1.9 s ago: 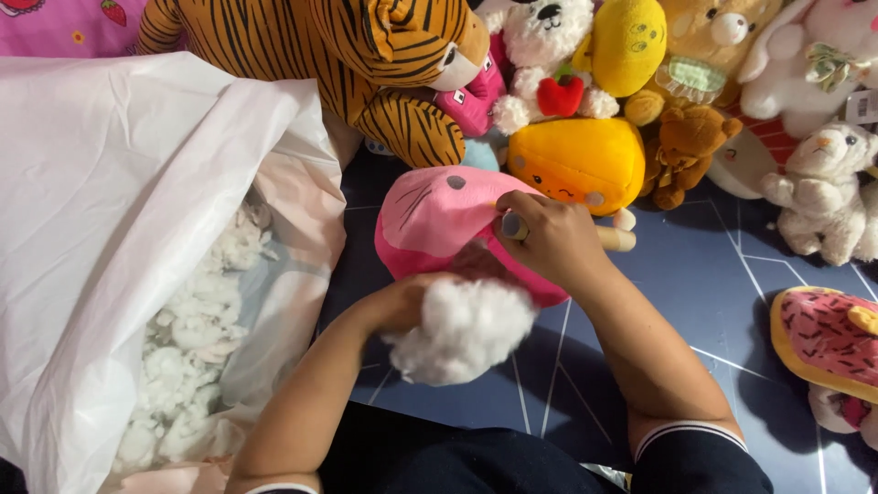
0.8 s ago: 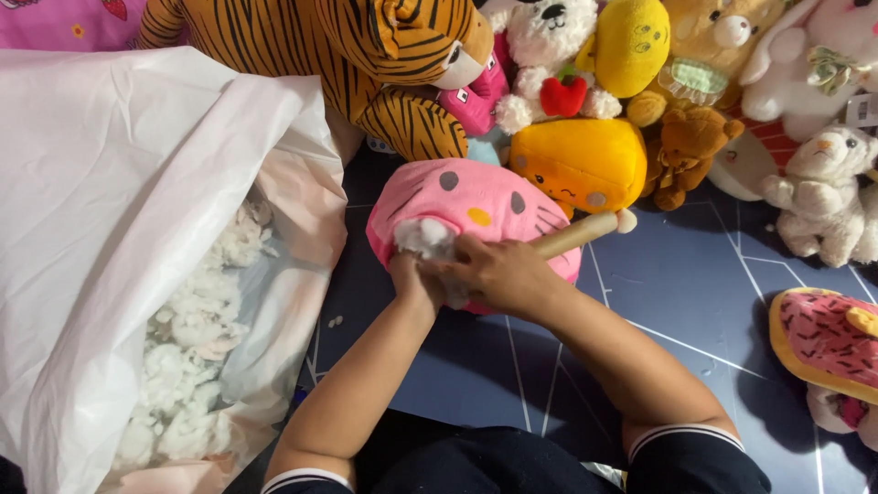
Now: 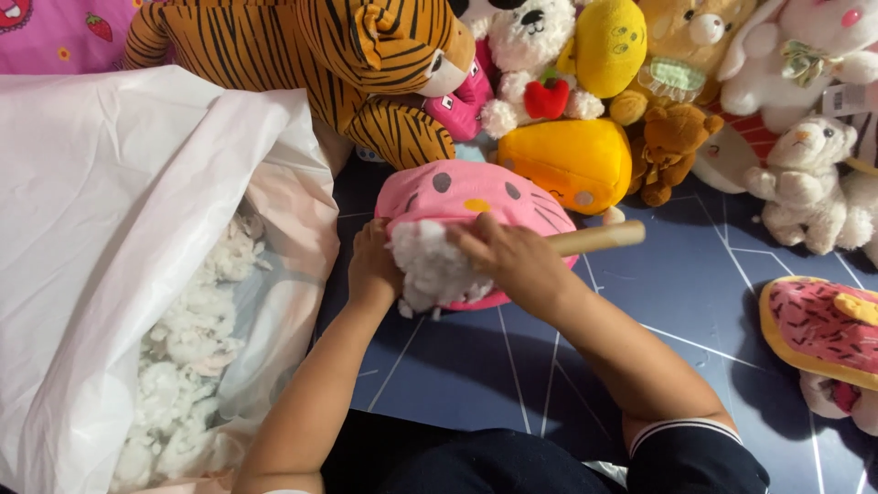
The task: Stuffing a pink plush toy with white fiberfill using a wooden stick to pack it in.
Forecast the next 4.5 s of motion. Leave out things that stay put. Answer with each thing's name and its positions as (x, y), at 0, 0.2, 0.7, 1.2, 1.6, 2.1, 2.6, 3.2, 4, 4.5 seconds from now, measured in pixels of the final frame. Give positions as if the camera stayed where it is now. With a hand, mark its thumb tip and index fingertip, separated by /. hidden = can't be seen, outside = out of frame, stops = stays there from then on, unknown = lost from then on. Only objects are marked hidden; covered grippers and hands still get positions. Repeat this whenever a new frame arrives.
pink cat-face plush cover: (473, 222) (470, 219) (477, 215) (477, 217) (478, 225) (530, 255) (530, 251) (538, 253) (513, 257) (482, 234)
wooden stick: (560, 246) (576, 234) (598, 234) (621, 227) (641, 218) (662, 201) (581, 216) (689, 277) (535, 230) (560, 222)
clump of white fiberfill: (436, 263) (450, 276) (464, 246) (478, 263) (476, 264) (514, 245) (517, 238) (525, 248) (497, 243) (493, 245)
left hand: (405, 253)/(389, 224) (421, 271)/(424, 277) (469, 263)/(476, 247) (452, 280)/(457, 259) (441, 300)/(456, 278) (480, 280)/(470, 267) (495, 300)/(463, 239) (452, 267)/(455, 254) (412, 265)/(430, 264) (423, 284)/(427, 268)
right hand: (489, 267)/(448, 232) (502, 261)/(474, 211) (536, 249)/(497, 226) (555, 239)/(536, 234) (577, 237)/(558, 215) (627, 191)/(643, 178) (567, 196)/(584, 194) (770, 262)/(753, 270) (516, 226)/(534, 219) (561, 207)/(569, 206)

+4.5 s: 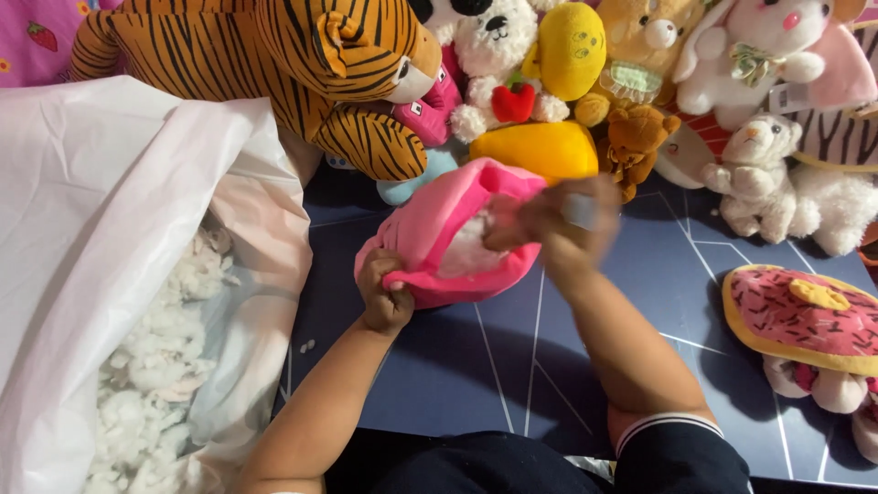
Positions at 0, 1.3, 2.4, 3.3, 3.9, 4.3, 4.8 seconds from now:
pink cat-face plush cover: (460, 236) (460, 243) (473, 250) (463, 252) (471, 254) stops
wooden stick: (535, 222) (526, 226) (510, 264) (534, 221) (557, 209) (526, 264) (514, 256)
clump of white fiberfill: (471, 247) hidden (481, 248) (495, 257) (503, 262) (487, 254) hidden
left hand: (402, 289)/(406, 272) (427, 275)/(408, 305) (443, 281)/(416, 303) (435, 286)/(416, 309) (439, 285)/(420, 305) (438, 288)/(424, 298) (444, 288)/(425, 297)
right hand: (535, 208)/(543, 206) (528, 204)/(538, 216) (497, 263)/(508, 267) (524, 199)/(531, 206) (543, 195)/(545, 196) (476, 262)/(518, 236) (509, 243)/(506, 257)

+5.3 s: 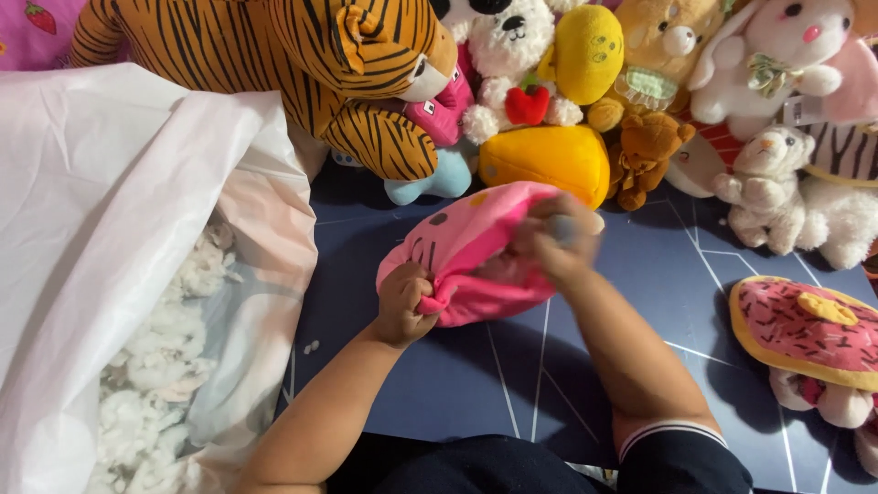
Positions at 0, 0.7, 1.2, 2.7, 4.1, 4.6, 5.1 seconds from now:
wooden stick: (538, 243) (571, 222) (508, 271) (549, 251) (513, 266) (533, 248) (531, 228)
clump of white fiberfill: hidden (506, 265) hidden (501, 271) (493, 276) (487, 258) (493, 258)
right hand: (533, 225)/(537, 228) (579, 208)/(588, 214) (497, 262)/(504, 271) (549, 244)/(556, 253) (505, 258)/(522, 263) (527, 242)/(542, 248) (524, 217)/(529, 218)

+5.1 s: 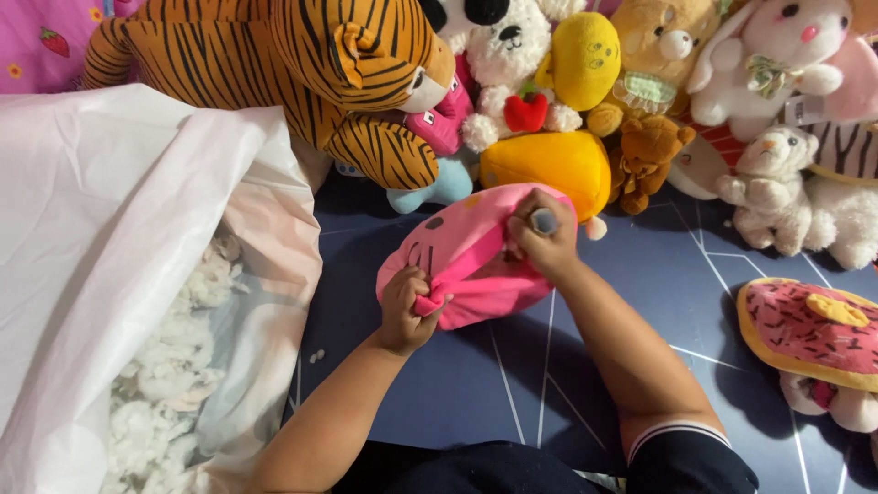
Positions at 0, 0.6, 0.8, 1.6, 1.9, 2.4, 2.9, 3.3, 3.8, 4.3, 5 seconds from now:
wooden stick: (530, 233) (567, 222) (617, 283) (539, 248) (558, 246) (557, 226) (547, 264) (583, 261) (573, 245) (580, 231) (500, 278)
clump of white fiberfill: (492, 263) (500, 263) (492, 270) (502, 278) (506, 276) (505, 281) (503, 285) (505, 275) (505, 274) (508, 269) (534, 233)
left hand: (455, 295)/(428, 304) (456, 295)/(429, 304) (456, 299)/(430, 301) (454, 327)/(442, 311) (458, 323)/(440, 305) (455, 318)/(438, 304) (453, 311)/(437, 305) (453, 312)/(433, 306) (444, 302)/(429, 305) (444, 297)/(430, 304) (451, 303)/(436, 295)
right hand: (521, 223)/(526, 224) (571, 203)/(578, 201) (657, 302)/(663, 309) (526, 244)/(533, 248) (546, 235)/(558, 240) (542, 215)/(549, 217) (568, 201)/(528, 209) (591, 261)/(599, 266) (571, 235)/(580, 245) (585, 210)/(597, 222) (484, 283)/(500, 288)

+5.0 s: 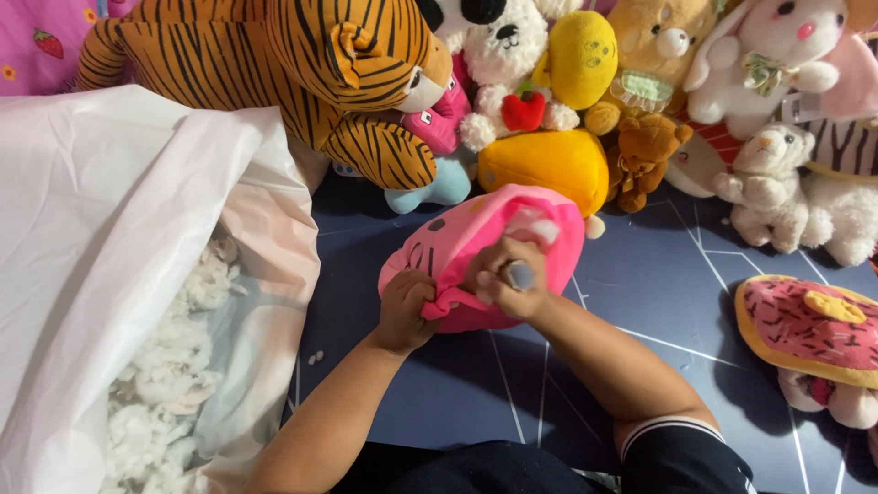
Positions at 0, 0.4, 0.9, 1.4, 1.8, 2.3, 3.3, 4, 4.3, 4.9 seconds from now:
wooden stick: (499, 276) (521, 262) (531, 240) (543, 229) (564, 276) (526, 294) (541, 248) (511, 279) (520, 253) (540, 226)
clump of white fiberfill: (532, 231) hidden hidden hidden (516, 251) (518, 246) (499, 260) (508, 233) (497, 243) (490, 262)
right hand: (483, 281)/(499, 286) (527, 251)/(536, 255) (526, 230)/(536, 237) (538, 212)/(544, 222) (584, 272)/(586, 282) (538, 304)/(545, 307) (535, 238)/(543, 245) (489, 291)/(505, 294) (509, 241)/(525, 250) (537, 207)/(545, 216)

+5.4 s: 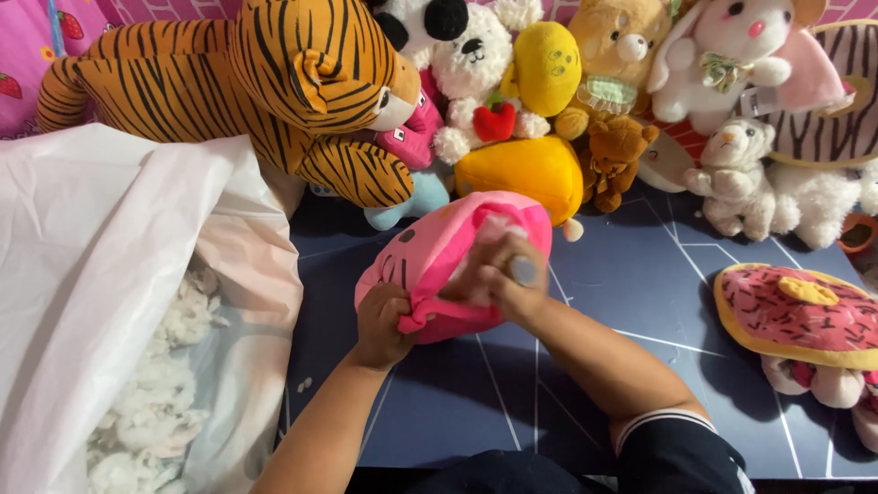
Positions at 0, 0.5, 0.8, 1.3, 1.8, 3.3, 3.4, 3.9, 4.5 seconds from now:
wooden stick: (490, 277) (494, 286) (497, 278) (497, 262) (509, 243) (484, 285) (482, 283) (497, 253) (530, 258)
clump of white fiberfill: (494, 233) (500, 237) (494, 236) hidden hidden (498, 231) (493, 227) (466, 276) (479, 266)
right hand: (484, 274)/(496, 282) (495, 284)/(500, 292) (505, 272)/(517, 279) (503, 248)/(511, 244) (499, 231)/(505, 236) (483, 286)/(496, 293) (472, 282)/(486, 289) (490, 240)/(499, 253) (526, 247)/(536, 257)

